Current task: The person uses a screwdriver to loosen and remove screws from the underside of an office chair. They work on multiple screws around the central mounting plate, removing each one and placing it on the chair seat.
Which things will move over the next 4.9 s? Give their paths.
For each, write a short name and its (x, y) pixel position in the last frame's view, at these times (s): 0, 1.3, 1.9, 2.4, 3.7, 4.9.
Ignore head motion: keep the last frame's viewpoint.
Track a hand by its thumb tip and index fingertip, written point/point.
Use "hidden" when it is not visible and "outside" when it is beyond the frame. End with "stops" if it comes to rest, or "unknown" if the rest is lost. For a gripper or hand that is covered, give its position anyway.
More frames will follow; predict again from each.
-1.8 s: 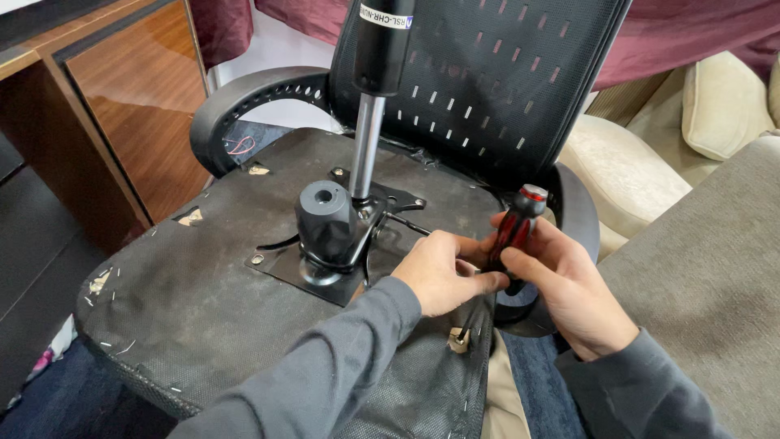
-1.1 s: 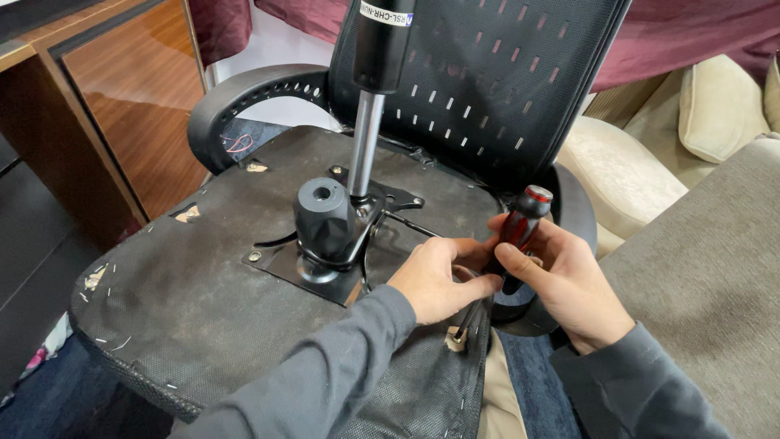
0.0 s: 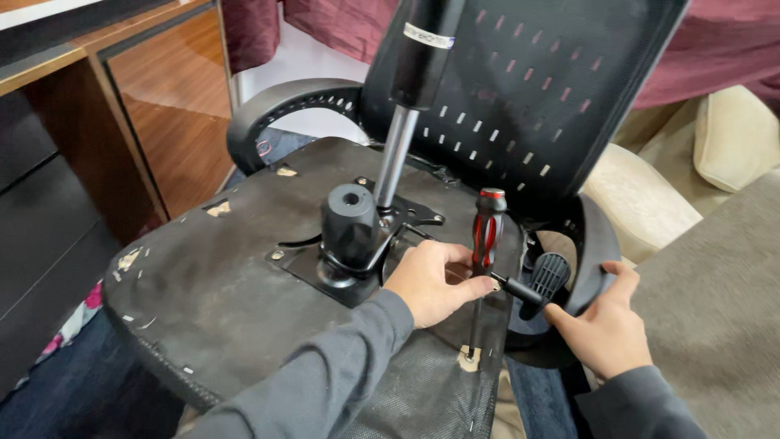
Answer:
red and black screwdriver: (484, 249) (535, 261) (515, 254) (524, 257) (518, 252) (517, 258)
left hand: (490, 285)/(484, 272) (512, 301)/(495, 283) (512, 291)/(501, 280) (514, 299)/(498, 283) (511, 294)/(497, 280) (519, 309)/(507, 290)
right hand: (554, 311)/(614, 272) (523, 276)/(520, 247) (513, 268)/(498, 247) (510, 267)/(504, 254) (515, 271)/(501, 247) (512, 276)/(504, 247)

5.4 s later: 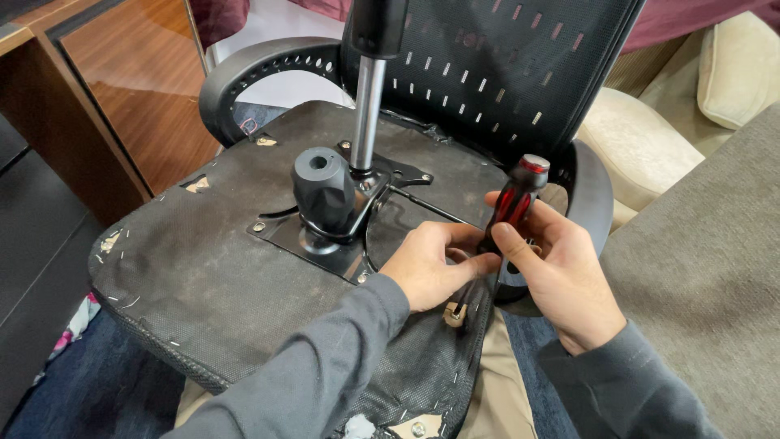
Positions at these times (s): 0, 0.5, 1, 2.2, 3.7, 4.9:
left hand: (502, 263)/(494, 246) (499, 270)/(488, 241) (504, 264)/(490, 242) (500, 265)/(476, 238) (500, 270)/(476, 248) (501, 262)/(490, 238)

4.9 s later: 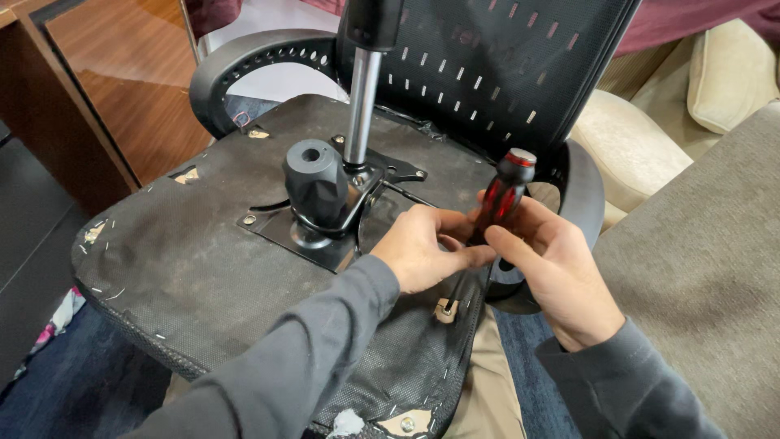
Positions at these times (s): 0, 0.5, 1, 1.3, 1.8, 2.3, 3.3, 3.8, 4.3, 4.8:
left hand: (496, 258)/(485, 234) (484, 272)/(466, 245) (497, 255)/(485, 237) (491, 266)/(469, 244) (498, 255)/(486, 232) (495, 269)/(475, 238) (501, 266)/(485, 226) (496, 257)/(483, 225) (487, 271)/(468, 244) (496, 267)/(481, 238)

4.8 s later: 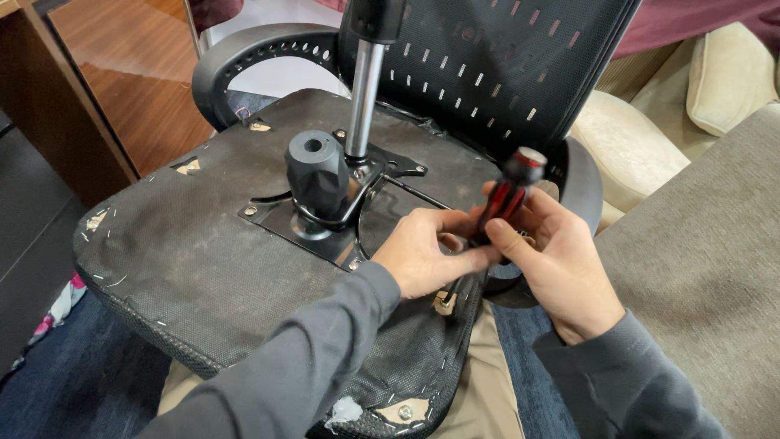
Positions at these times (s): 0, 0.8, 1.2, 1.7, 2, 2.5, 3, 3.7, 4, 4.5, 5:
red and black screwdriver: (500, 206) (500, 204) (501, 205) (508, 210) (503, 205) (503, 210) (512, 212) (514, 213) (515, 213) (505, 208) (512, 207)
left hand: (494, 261)/(480, 233) (500, 252)/(490, 224) (501, 251)/(498, 209) (493, 263)/(468, 239) (498, 249)/(487, 210) (488, 262)/(466, 239) (501, 258)/(487, 227) (497, 269)/(474, 240) (496, 262)/(473, 238) (506, 266)/(485, 235) (505, 254)/(500, 218)
right hand: (489, 227)/(485, 197) (497, 226)/(488, 192) (497, 226)/(486, 192) (493, 226)/(488, 195) (497, 226)/(487, 188) (493, 230)/(486, 204) (502, 223)/(499, 189) (496, 224)/(497, 191) (496, 226)/(496, 193) (500, 228)/(495, 193) (504, 223)/(501, 184)

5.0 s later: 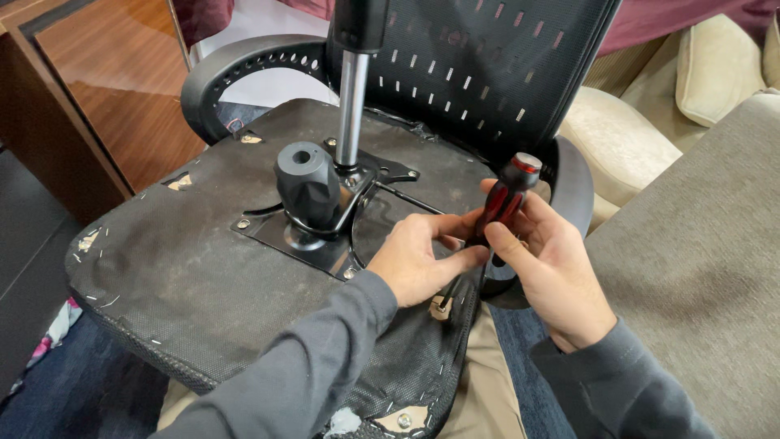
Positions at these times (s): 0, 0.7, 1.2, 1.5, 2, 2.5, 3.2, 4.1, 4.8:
left hand: (491, 258)/(488, 222) (493, 271)/(472, 242) (491, 271)/(466, 236) (477, 254)/(465, 236) (487, 260)/(476, 244) (486, 269)/(469, 246) (492, 265)/(476, 240) (494, 274)/(463, 245) (489, 265)/(474, 241)
right hand: (489, 227)/(486, 188) (489, 225)/(488, 190) (481, 226)/(480, 192) (485, 220)/(484, 186) (483, 222)/(484, 188) (483, 227)/(481, 192) (484, 225)/(483, 189) (477, 232)/(478, 206) (489, 228)/(484, 195)

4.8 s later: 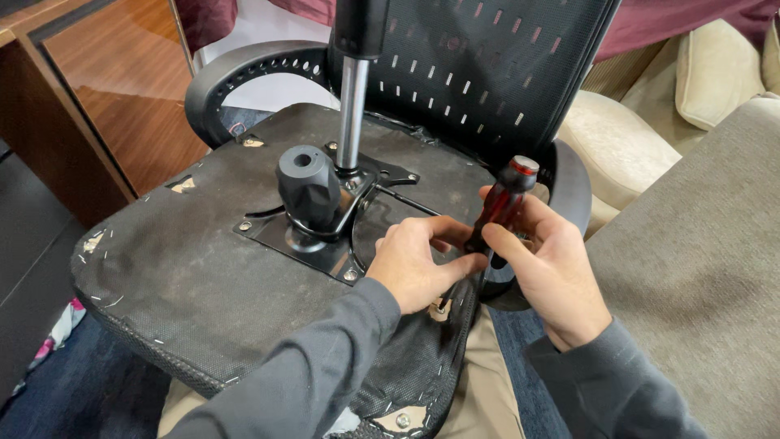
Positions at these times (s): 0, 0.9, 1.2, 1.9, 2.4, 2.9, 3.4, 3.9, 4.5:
left hand: (488, 265)/(473, 241) (487, 271)/(469, 243) (488, 264)/(474, 236) (485, 261)/(471, 236) (484, 268)/(467, 241) (490, 270)/(466, 243) (487, 271)/(457, 244) (485, 257)/(464, 236) (494, 261)/(476, 221)

